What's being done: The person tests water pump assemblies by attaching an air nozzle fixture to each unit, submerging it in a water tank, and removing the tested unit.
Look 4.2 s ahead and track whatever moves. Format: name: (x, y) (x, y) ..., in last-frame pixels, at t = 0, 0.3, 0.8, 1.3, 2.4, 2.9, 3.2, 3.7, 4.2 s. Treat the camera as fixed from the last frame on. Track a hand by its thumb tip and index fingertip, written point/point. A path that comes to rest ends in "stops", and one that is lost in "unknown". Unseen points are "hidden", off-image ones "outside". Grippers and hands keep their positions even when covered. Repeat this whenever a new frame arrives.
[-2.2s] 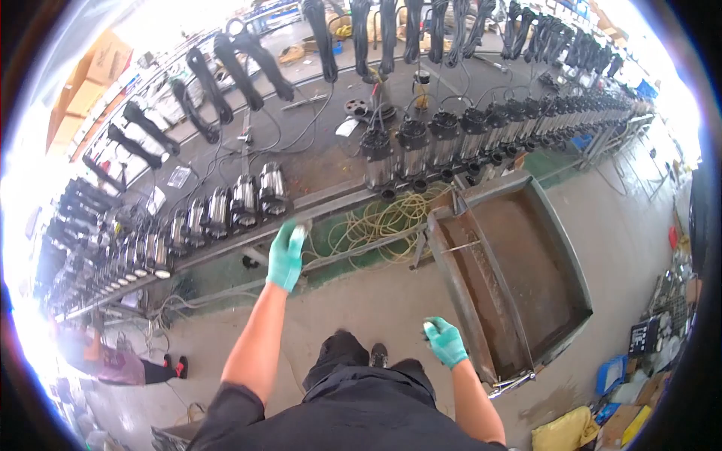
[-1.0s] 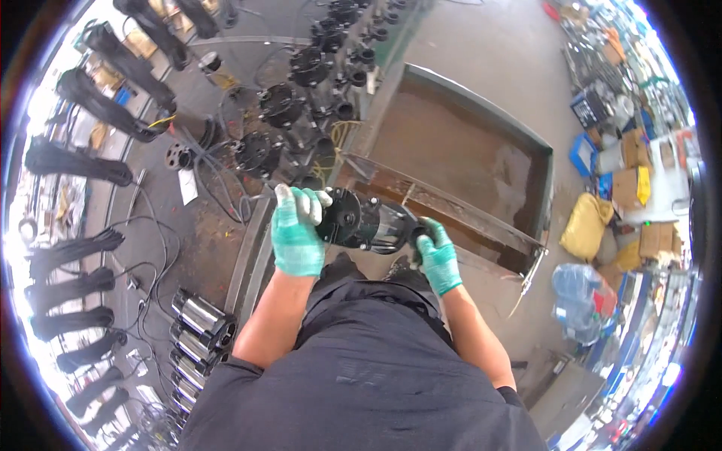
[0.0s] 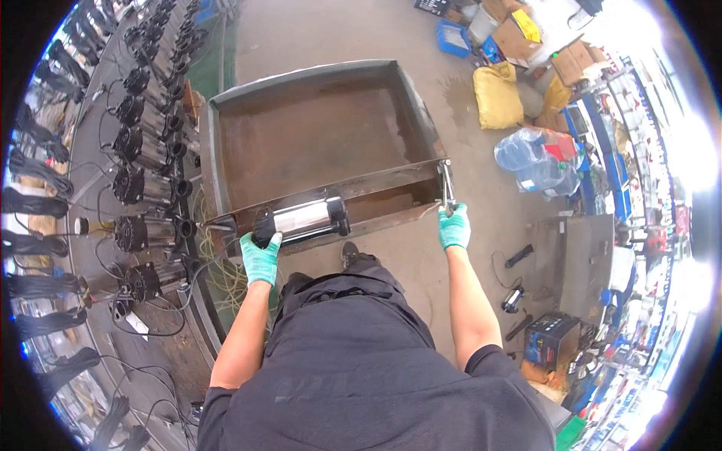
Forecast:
metal T-handle nozzle fixture: (444, 194) (436, 186) (360, 217) (357, 215) stops
right hand: (441, 209)/(455, 206) (434, 195)/(435, 197) (373, 217)/(370, 216) (366, 206)/(366, 209) (368, 194)/(360, 206) (364, 199)/(362, 207) (364, 200)/(375, 215) (367, 191)/(360, 198) (361, 191)/(363, 201)

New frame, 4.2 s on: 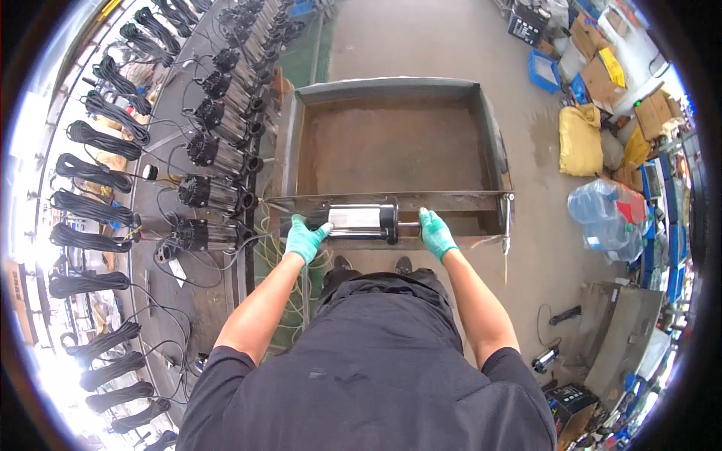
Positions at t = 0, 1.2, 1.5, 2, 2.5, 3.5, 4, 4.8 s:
left hand: (330, 226)/(307, 218) (327, 227)/(308, 218) (329, 226)/(307, 218) (326, 225)/(309, 218) (328, 225)/(303, 215) (402, 226)/(402, 218) (400, 232)/(401, 228) (316, 226)/(296, 220)
right hand: (421, 207)/(421, 217) (419, 207)/(414, 232) (419, 206)/(420, 228) (413, 212)/(419, 219) (409, 212)/(417, 214) (417, 220)/(414, 228) (420, 229)/(416, 230) (420, 222)/(415, 232)

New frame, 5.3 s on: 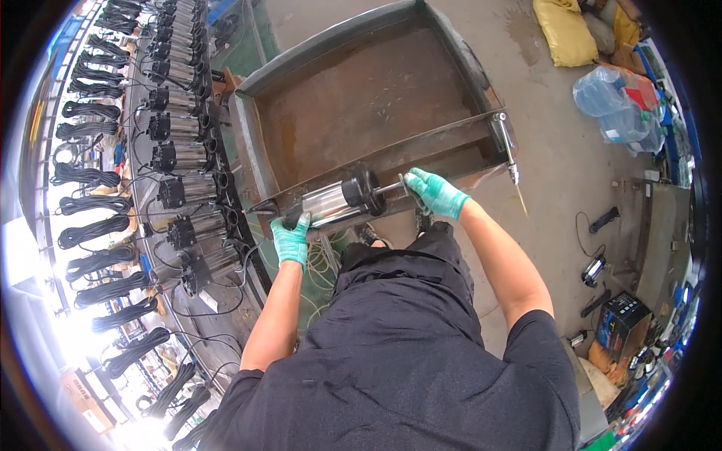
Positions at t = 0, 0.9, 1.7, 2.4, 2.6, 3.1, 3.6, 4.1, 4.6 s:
steel and black water pump: (333, 201) (333, 198) (323, 209) (310, 215) (309, 217) (309, 217) (312, 217) (316, 215) (326, 209)
left hand: (306, 213)/(288, 216) (309, 212)/(290, 214) (299, 218)/(284, 219) (286, 226)/(273, 225) (284, 227)/(271, 226) (284, 227)/(272, 225) (287, 226)/(276, 227) (290, 223)/(279, 226) (300, 219)/(285, 221)
right hand: (404, 174)/(407, 189) (397, 178)/(411, 201) (404, 187)/(404, 180) (400, 185)/(401, 197) (398, 183)/(400, 203) (396, 184)/(401, 207) (401, 188)/(403, 195) (396, 188)/(404, 200) (409, 182)/(401, 164)

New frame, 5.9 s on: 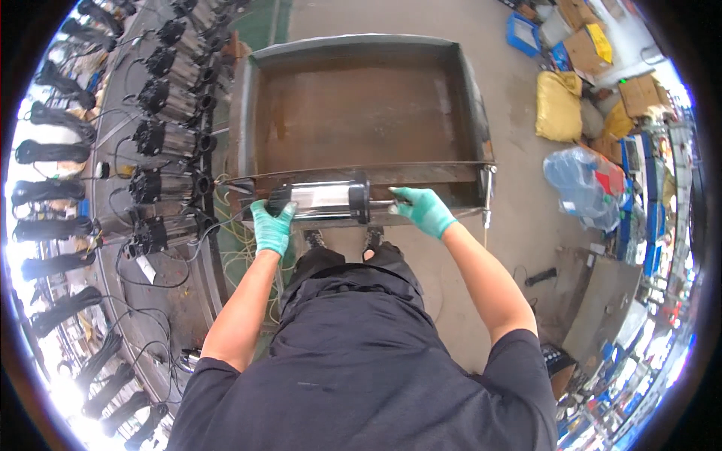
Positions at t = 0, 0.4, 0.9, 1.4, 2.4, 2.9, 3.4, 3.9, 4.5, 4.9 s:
metal T-handle nozzle fixture: (236, 187) (236, 187) (236, 187) (236, 187) (236, 187) (236, 187) (245, 188) (231, 195) (246, 205) (260, 206)
chrome air chuck with hose: (490, 194) (491, 189) (489, 169) (421, 228) (423, 229) (493, 198) (485, 195) stops
left hand: (294, 204)/(268, 199) (293, 204)/(269, 200) (296, 204)/(270, 202) (296, 206)/(269, 202) (295, 204)/(268, 200) (289, 201)/(271, 199) (234, 168)/(236, 179) (236, 192)/(236, 195) (248, 199)/(249, 202) (263, 211)/(265, 212)
right hand: (392, 211)/(393, 189) (475, 198)/(497, 188) (474, 163)/(483, 161) (418, 197)/(411, 198) (416, 202)/(414, 196) (488, 167)/(499, 168) (362, 171)/(371, 161) stops

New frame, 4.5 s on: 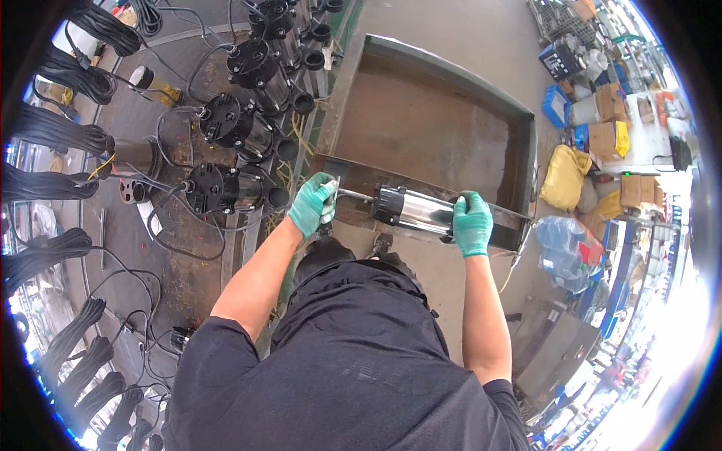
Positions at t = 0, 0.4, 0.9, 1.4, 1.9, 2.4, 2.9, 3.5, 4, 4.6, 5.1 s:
left hand: (335, 183)/(335, 186) (340, 200)/(339, 201) (336, 192)/(345, 170) (347, 197)/(349, 190) (334, 199)/(339, 182) (334, 168)/(341, 179) (338, 202)/(332, 186) (341, 196)/(336, 181) (337, 188)/(343, 178) (341, 185)/(340, 183) (300, 180)/(295, 164)
right hand: (462, 198)/(463, 195) (461, 198)/(463, 196) (462, 198)/(464, 195) (461, 198)/(463, 196) (456, 198)/(458, 199) (452, 197)/(455, 196) (452, 198)/(454, 197) (452, 197)/(455, 197) (452, 197)/(454, 197) (454, 197)/(456, 198) (517, 231)/(519, 233)

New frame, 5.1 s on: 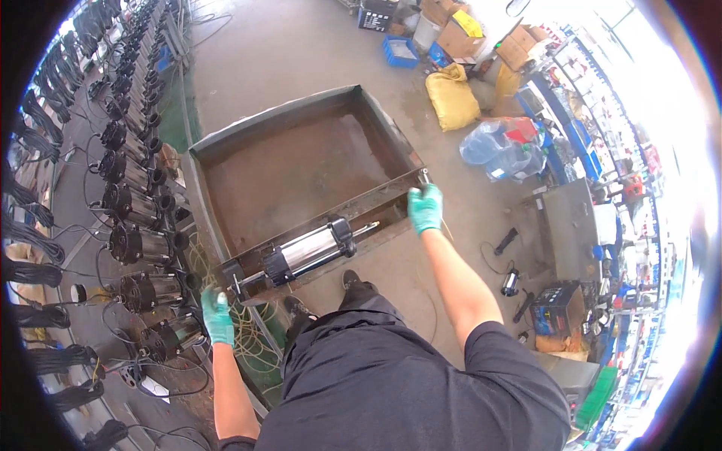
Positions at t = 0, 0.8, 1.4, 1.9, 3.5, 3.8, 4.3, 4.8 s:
steel and black water pump: (309, 250) (309, 250) (311, 251) (314, 252) (314, 248) (317, 248) (331, 169) (312, 192)
chrome air chuck with hose: (426, 184) (276, 286) (232, 308) (233, 306) (426, 184) (416, 193) (416, 193) hidden
left hand: (222, 293)/(211, 284) (247, 273)/(250, 265) (218, 278)/(231, 285) (227, 276)/(239, 284) (238, 304)/(226, 299) (264, 320)/(254, 320) (243, 288)/(239, 290) (246, 237)/(245, 238)
right hand: (414, 188)/(420, 187) (308, 305)/(295, 285) (321, 223)/(322, 221) (322, 223)/(321, 217) (421, 195)/(424, 184) (337, 226)/(330, 222) (362, 142)/(360, 140) (322, 176)/(319, 164)

